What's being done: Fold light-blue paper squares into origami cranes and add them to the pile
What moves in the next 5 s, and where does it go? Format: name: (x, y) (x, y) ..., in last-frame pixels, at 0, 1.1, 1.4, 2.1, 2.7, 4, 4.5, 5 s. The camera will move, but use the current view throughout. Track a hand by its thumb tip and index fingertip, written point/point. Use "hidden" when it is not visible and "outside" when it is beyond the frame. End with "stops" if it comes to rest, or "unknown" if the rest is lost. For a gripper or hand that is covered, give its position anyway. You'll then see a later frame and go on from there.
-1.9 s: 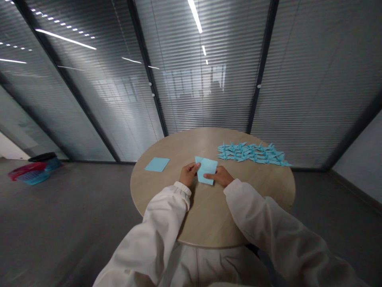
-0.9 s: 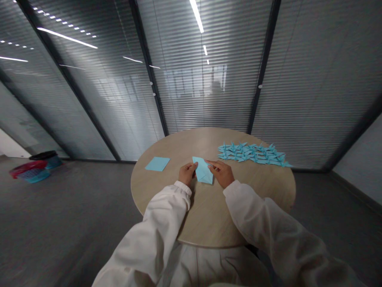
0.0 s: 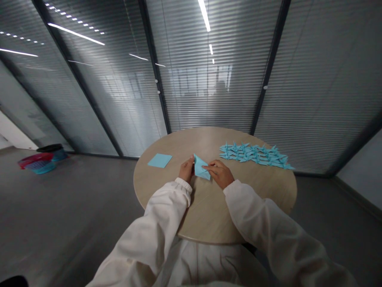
partly folded light-blue paper: (202, 168) (203, 172) (204, 172) (207, 179) (207, 180) (209, 178) (208, 176) (207, 173)
right hand: (209, 170)/(202, 167) (207, 170)/(208, 173) (207, 169)/(208, 170) (209, 166)/(209, 167) (209, 165)/(208, 166) (210, 163)/(210, 164) (209, 166)/(209, 168) (209, 168)/(209, 169)

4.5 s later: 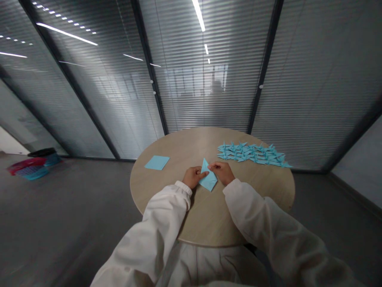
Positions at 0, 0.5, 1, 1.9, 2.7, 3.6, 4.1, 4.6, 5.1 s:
partly folded light-blue paper: (208, 177) (206, 175) (204, 173) (204, 177) (203, 177) (202, 176) (205, 170) (208, 170) (204, 168)
left hand: (211, 174)/(204, 177) (207, 171)/(201, 175) (205, 169)/(201, 172) (207, 169)/(204, 169) (201, 163)/(201, 166) (193, 159)/(195, 163) (198, 162)/(197, 160) (203, 170)/(203, 162) (197, 162)/(196, 165)
right hand: (209, 167)/(208, 169) (208, 169)/(208, 170) (208, 169)/(208, 170) (206, 171)/(208, 176) (206, 172)/(207, 176) (207, 171)/(208, 175) (212, 165)/(212, 169) (214, 162)/(214, 167) (210, 167)/(210, 159)

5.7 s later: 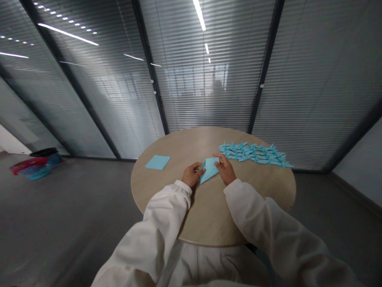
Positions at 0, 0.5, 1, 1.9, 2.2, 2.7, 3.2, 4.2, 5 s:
partly folded light-blue paper: (209, 169) (206, 171) (200, 163) (201, 161) (203, 162) (202, 163) (205, 163) (207, 165) (207, 166)
left hand: (207, 170)/(205, 168) (207, 171)/(203, 173) (200, 164)/(198, 165) (201, 165)/(200, 162) (200, 161)/(201, 163) (209, 170)/(204, 170) (208, 170)/(203, 169) (200, 162)/(197, 167) (198, 161)/(198, 163)
right hand: (216, 163)/(213, 156) (213, 165)/(205, 158) (211, 173)/(201, 174) (207, 170)/(207, 171) (208, 169)/(209, 170) (209, 168)/(210, 170) (207, 170)/(211, 163) (207, 172)/(208, 172) (207, 172)/(208, 173)

